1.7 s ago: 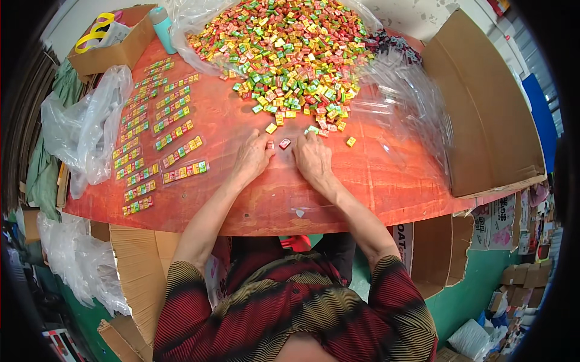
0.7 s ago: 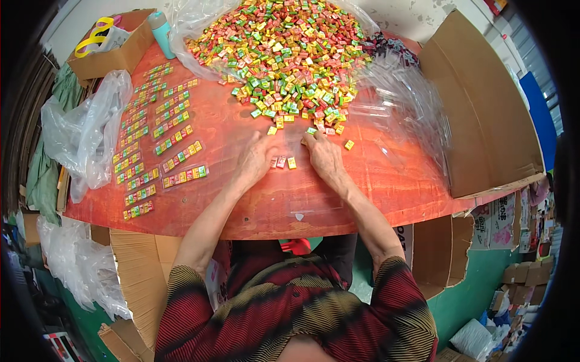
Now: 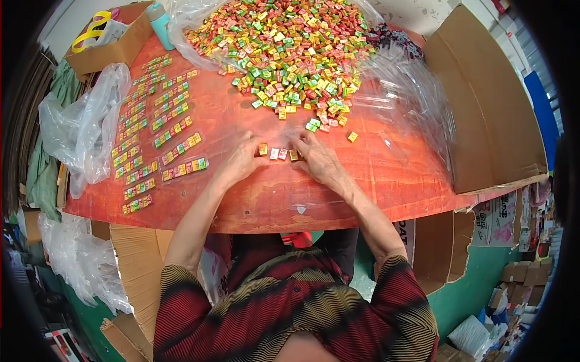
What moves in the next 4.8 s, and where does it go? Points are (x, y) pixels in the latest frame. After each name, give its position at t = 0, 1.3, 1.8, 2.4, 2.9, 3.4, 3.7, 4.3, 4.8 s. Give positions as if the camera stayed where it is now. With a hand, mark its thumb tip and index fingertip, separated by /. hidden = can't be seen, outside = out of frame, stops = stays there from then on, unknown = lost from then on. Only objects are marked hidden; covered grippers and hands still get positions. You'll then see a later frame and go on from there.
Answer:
row of wrapped candies: (279, 154) (290, 151) (299, 153) (300, 154) (305, 153) (303, 154) (312, 173) (313, 192) (307, 187)
clear plastic tray: hidden hidden (314, 200) (314, 200) (314, 200) (314, 200) (314, 197) (312, 193) (307, 187)
left hand: (268, 164)/(267, 145) (285, 161)/(283, 147) (293, 164)/(294, 147) (294, 162)/(294, 146) (295, 163)/(296, 145) (293, 163)/(296, 148) (303, 181)/(303, 170) (309, 222)/(304, 193) (303, 212)/(286, 182)
right hand: (298, 162)/(298, 144) (299, 161)/(302, 147) (342, 142)/(347, 128) (328, 132)/(334, 129) (320, 162)/(320, 144) (315, 162)/(312, 150) (327, 179)/(321, 165) (322, 229)/(334, 193) (319, 224)/(331, 188)

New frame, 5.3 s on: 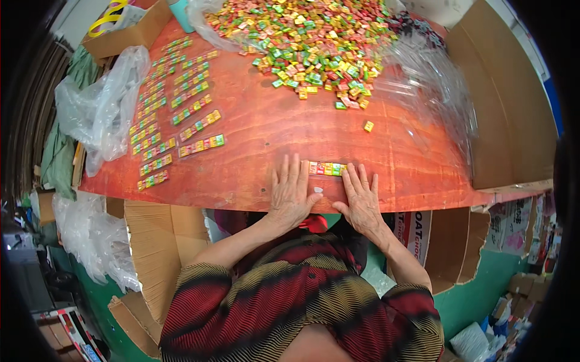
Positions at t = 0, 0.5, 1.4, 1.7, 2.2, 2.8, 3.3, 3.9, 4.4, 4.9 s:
row of wrapped candies: (324, 168) (230, 155) (208, 138) stops
clear plastic tray: (324, 169) (230, 155) (207, 138) stops
clear plastic tray: hidden hidden hidden hidden (338, 164) (324, 157) (310, 159) (296, 164) (291, 158) (300, 165)
left hand: (322, 196)/(306, 162) (249, 165)/(232, 140) (226, 144)/(212, 120) (317, 164)/(319, 139) (334, 183)/(338, 158) (315, 174)/(313, 156) (306, 173)/(303, 160) (291, 178)/(288, 156) (299, 176)/(300, 156) (297, 114)/(293, 97)
right hand: (334, 206)/(347, 171) (278, 183)/(271, 159) (397, 142)/(407, 130) (400, 152)/(411, 141) (362, 157)/(360, 147) (391, 126)/(395, 117) (394, 130)/(408, 119) (346, 179)/(349, 170) (394, 143)/(406, 126) (343, 144)/(342, 127)

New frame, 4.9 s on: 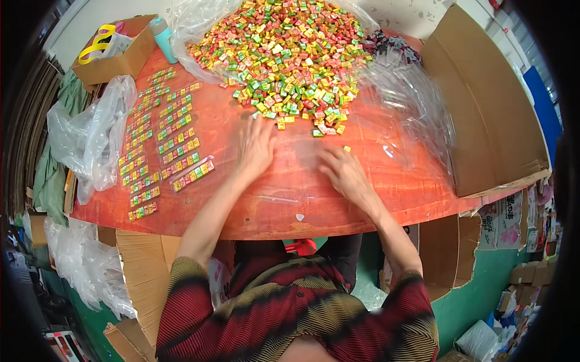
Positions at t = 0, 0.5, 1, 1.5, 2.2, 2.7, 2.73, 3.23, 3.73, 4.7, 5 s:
left hand: (278, 143)/(274, 127) (277, 160)/(277, 142) (268, 157)/(266, 146) (272, 163)/(266, 153) (268, 169)/(265, 155) (279, 172)/(275, 149) (280, 171)/(276, 149) (285, 160)/(281, 147) (297, 157)/(296, 140) (295, 165)/(296, 151) (292, 167)/(294, 154)
right hand: (323, 170)/(322, 153) (318, 151)/(311, 139) (291, 153)/(289, 145) (278, 157)/(277, 154) (253, 121)/(253, 119) (306, 150)/(306, 139) (311, 150)/(312, 138) (296, 146)/(294, 135) (306, 156)/(309, 147) (321, 150)/(319, 145) (324, 156)/(327, 149)

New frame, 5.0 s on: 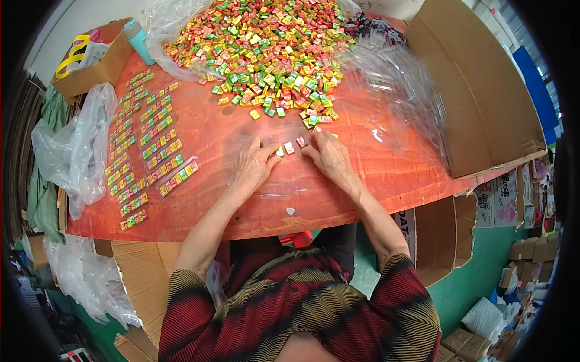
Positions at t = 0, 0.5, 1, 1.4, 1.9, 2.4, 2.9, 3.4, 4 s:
row of wrapped candies: (283, 149) (285, 148) (287, 151) (283, 151) (267, 185) (261, 185) (255, 188) (258, 187) (243, 189)
clear plastic tray: (271, 191) (271, 191) (271, 191) (271, 191) (264, 187) (260, 188) (254, 189) (257, 189) (243, 190)
left hand: (278, 160)/(279, 146) (278, 158)/(278, 145) (281, 160)/(280, 147) (278, 159)/(279, 146) (258, 195)/(256, 175) (257, 201)/(252, 181) (268, 207)/(261, 179) (263, 207)/(254, 178) (271, 214)/(263, 182)
right hand: (310, 146)/(313, 138) (305, 151)/(303, 141) (299, 159)/(298, 146) (294, 160)/(291, 148) (283, 197)/(280, 180) (288, 195)/(284, 187) (286, 193)/(283, 187) (279, 193)/(280, 183) (279, 200)/(274, 190)

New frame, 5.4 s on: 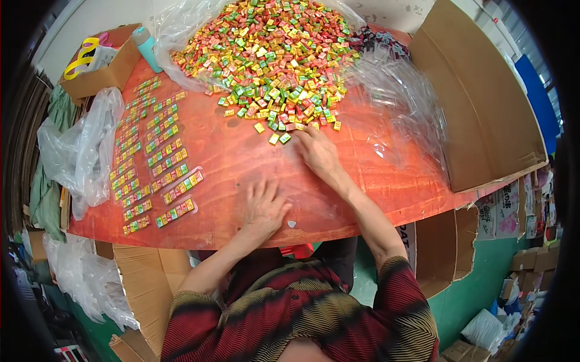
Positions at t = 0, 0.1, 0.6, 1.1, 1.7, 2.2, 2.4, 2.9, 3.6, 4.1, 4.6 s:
row of wrapped candies: hidden hidden hidden hidden (258, 154) (266, 147) (273, 146) (285, 146) (289, 160) (290, 160) (294, 160)
clear plastic tray: (295, 201) (295, 207) (288, 211) stops
red wrapped candy: hidden hidden hidden (327, 145) (327, 145) (327, 145) (327, 145) (327, 145) (327, 145) (324, 152) (320, 160)
left hand: (290, 208)/(290, 192) (277, 206)/(274, 196) (270, 150)/(267, 136) (266, 160)/(264, 147) (260, 164)/(255, 146) (270, 157)/(267, 141) (276, 157)/(273, 138) (286, 158)/(287, 140) (288, 169)/(288, 154) stops
right hand: (301, 144)/(299, 136) (286, 135)/(284, 127) (296, 143)/(295, 135) (286, 132)/(290, 129) (270, 149)/(275, 141) (288, 143)/(292, 138) (292, 149)/(291, 140) (297, 153)/(293, 142) (320, 170)/(327, 164) (333, 154)/(330, 151) (322, 165)/(323, 155)

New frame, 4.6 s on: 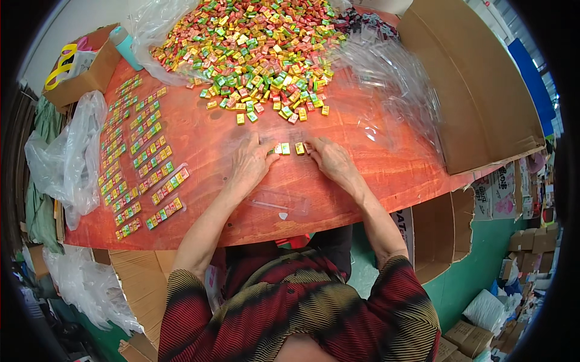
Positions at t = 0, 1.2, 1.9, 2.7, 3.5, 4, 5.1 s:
row of wrapped candies: (282, 148) (279, 148) (280, 148) (283, 150) (273, 196) (268, 196) (195, 218)
clear plastic tray: (280, 202) (280, 202) (280, 202) (280, 202) (273, 200) (268, 196) (194, 220)
red wrapped candy: (308, 148) (303, 141) (303, 143) (325, 132) stops
left hand: (277, 158)/(277, 143) (269, 161)/(269, 141) (270, 161)/(270, 142) (278, 159)/(279, 146) (263, 197)/(258, 179) (261, 200)/(257, 184) (209, 228)/(183, 207)
right hand: (311, 152)/(311, 142) (309, 150)/(309, 133) (308, 150)/(309, 134) (297, 159)/(296, 147) (302, 206)/(298, 193) (281, 207)/(273, 192) (216, 213)/(202, 197)

